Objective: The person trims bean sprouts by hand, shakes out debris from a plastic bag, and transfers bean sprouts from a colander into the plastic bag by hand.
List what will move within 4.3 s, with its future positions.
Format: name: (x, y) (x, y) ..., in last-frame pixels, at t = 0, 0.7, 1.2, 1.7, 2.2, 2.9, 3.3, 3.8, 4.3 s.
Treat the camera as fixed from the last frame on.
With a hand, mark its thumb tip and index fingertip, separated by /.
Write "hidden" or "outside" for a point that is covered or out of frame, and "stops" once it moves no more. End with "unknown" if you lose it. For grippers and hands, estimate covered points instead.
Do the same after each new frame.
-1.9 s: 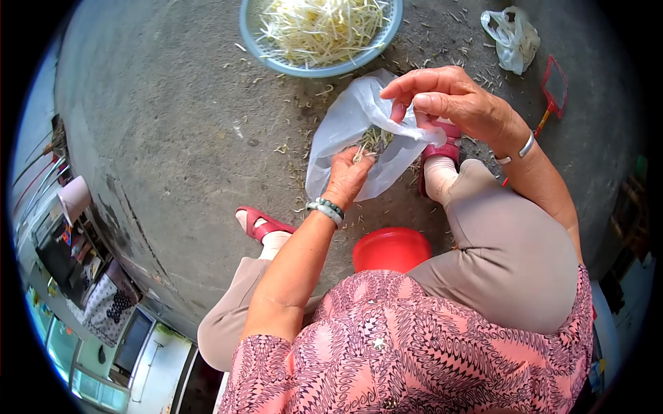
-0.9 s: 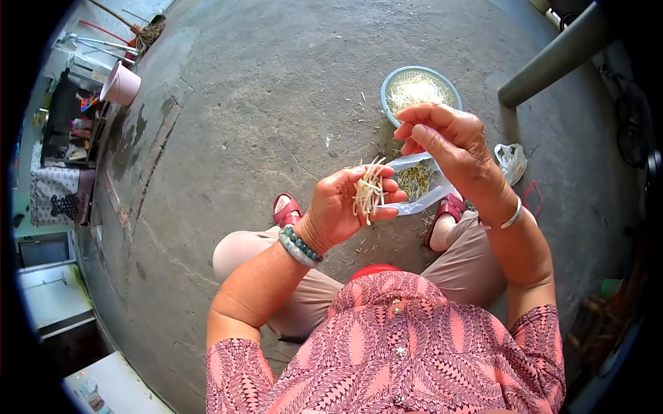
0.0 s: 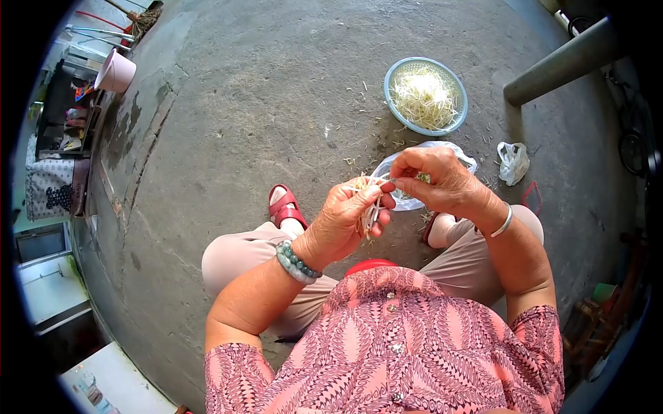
handful of bean sprouts: (370, 203) (375, 198) (377, 198) (376, 201) (381, 202) (379, 206) (368, 206) (360, 196) (358, 189)
left hand: (377, 188)/(392, 187) (391, 201)/(401, 210) (394, 202)/(402, 216) (397, 204)/(395, 220) (396, 205)/(399, 218) (399, 208)/(396, 225) (366, 185)/(392, 191) (348, 173)/(378, 171) (331, 161)/(376, 164)
right hand: (398, 182)/(399, 177) (396, 181)/(396, 183) (391, 185)/(399, 180) (387, 200)/(388, 193) (392, 180)/(397, 177) (383, 193)/(388, 191) (397, 165)/(391, 156) (379, 200)/(381, 175) (388, 179)/(393, 176)

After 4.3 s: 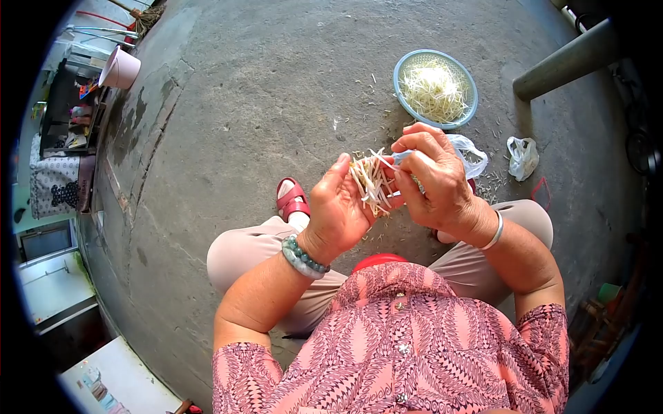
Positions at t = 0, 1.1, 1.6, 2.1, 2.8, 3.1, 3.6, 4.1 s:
handful of bean sprouts: (371, 181) (370, 174) (371, 165) (374, 174) (355, 163) (365, 163) (372, 172) (372, 174)
left hand: (343, 153)/(389, 156) (344, 151)/(383, 142) (350, 163)/(382, 146) (358, 156)/(384, 145) (334, 146)/(361, 130) (350, 149)/(377, 135) (360, 153)/(375, 142) (374, 157)/(384, 152)
right hand: (402, 172)/(407, 168) (400, 184)/(399, 168) (392, 193)/(387, 176) (397, 189)/(396, 178) (382, 196)/(387, 186) (377, 184)/(385, 180) (391, 164)/(397, 164) (393, 156)/(398, 157)

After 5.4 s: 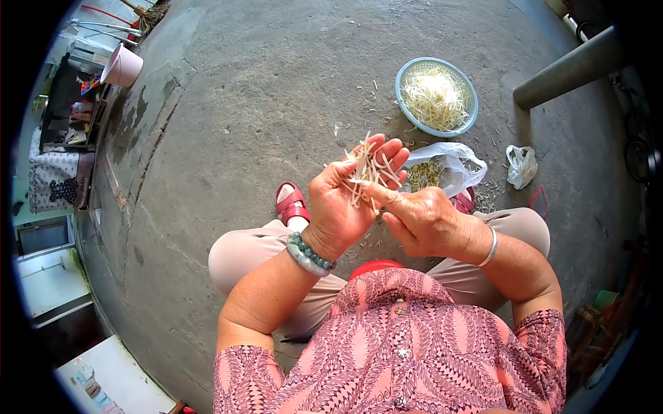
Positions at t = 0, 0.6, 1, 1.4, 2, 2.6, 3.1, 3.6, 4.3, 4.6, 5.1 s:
handful of bean sprouts: (370, 172) (366, 176) (376, 171) (366, 177) (374, 173) (375, 177) (374, 178) (368, 175) (380, 181) (387, 199) (392, 206)
left hand: (353, 160)/(383, 136) (351, 165)/(386, 144) (352, 167)/(386, 153) (345, 163)/(381, 148) (357, 162)/(390, 146) (361, 167)/(390, 153) (357, 164)/(386, 155) (350, 164)/(377, 149) (352, 157)/(396, 155) (364, 166)/(405, 171) (364, 165)/(410, 171)
right hand: (394, 216)/(371, 183) (398, 212)/(379, 189) (405, 191)/(393, 168) (413, 180)/(406, 165) (382, 202)/(386, 196) (388, 208)/(392, 205) (395, 193)/(402, 192) (399, 239)/(395, 230) (408, 192)/(403, 179) (395, 186)/(393, 174) (399, 185)/(395, 181)

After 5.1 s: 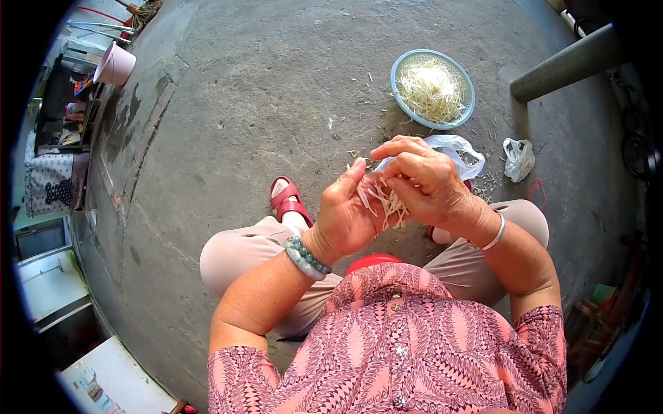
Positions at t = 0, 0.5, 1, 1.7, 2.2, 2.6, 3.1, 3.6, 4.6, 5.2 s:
translucent white plastic bag: (452, 156) (452, 156) (452, 156) (452, 156) (452, 156) (452, 156) (452, 156) (452, 156) (451, 161) (451, 175)
handful of bean sprouts: (388, 201) (381, 184) (370, 181) (368, 180) (369, 179) (359, 171) (369, 176) (377, 183) (441, 106) hidden
left hand: (360, 158)/(407, 164) (354, 155)/(397, 154) (355, 161)/(387, 154) (347, 158)/(384, 152) (349, 157)/(388, 152) (340, 151)/(370, 142) (351, 157)/(385, 147) (364, 163)/(392, 155) (442, 86)/(443, 92) (414, 175)/(416, 173)
right hand: (396, 179)/(392, 174) (410, 160)/(407, 151) (403, 191)/(378, 185) (406, 178)/(399, 167) (411, 174)/(415, 173) (403, 200)/(402, 190) (403, 185)/(403, 175) (404, 178)/(405, 168) (482, 161)/(480, 149) (483, 154)/(478, 154)

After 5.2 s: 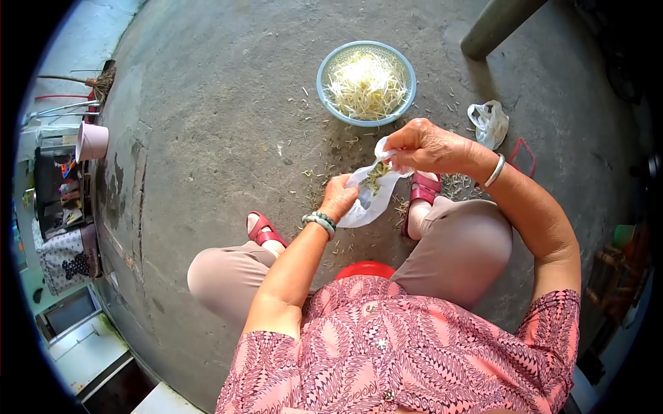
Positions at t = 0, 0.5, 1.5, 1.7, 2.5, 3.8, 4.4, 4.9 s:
translucent white plastic bag: (373, 187) (357, 267) (342, 249) (348, 263) (375, 206) (360, 240) (302, 240) (310, 292)
left hand: (356, 187)/(360, 183) (330, 192)/(337, 181) (319, 209)/(309, 189) (337, 224)/(328, 209) (328, 215)/(332, 213) (310, 228)/(300, 210) (289, 229)/(294, 223) (314, 257)/(276, 242)
right hand: (393, 159)/(391, 159) (372, 294)/(355, 285) (358, 194)/(361, 200) (364, 204)/(366, 208) (436, 154)/(437, 156) (394, 197)/(394, 205) (352, 245)/(357, 249) (338, 245)/(333, 252)

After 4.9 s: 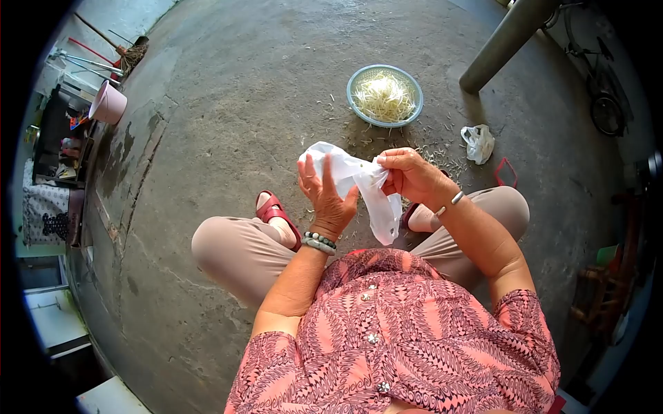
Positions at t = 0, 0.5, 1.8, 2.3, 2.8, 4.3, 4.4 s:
translucent white plastic bag: (360, 183) (338, 173) (380, 195) (369, 234) (374, 219) (354, 202) (348, 161)
left hand: (350, 184)/(329, 156) (308, 166)/(317, 158) (366, 202)/(368, 181) (357, 215)/(376, 214) (340, 197)/(354, 194) (329, 207)/(340, 193) (304, 178)/(313, 168)
right hand: (382, 157)/(375, 166) (394, 187)/(389, 149) (385, 171)/(375, 175) (408, 225)/(407, 212) (407, 233)/(405, 243) (396, 192)/(386, 184) (393, 141)/(382, 127)

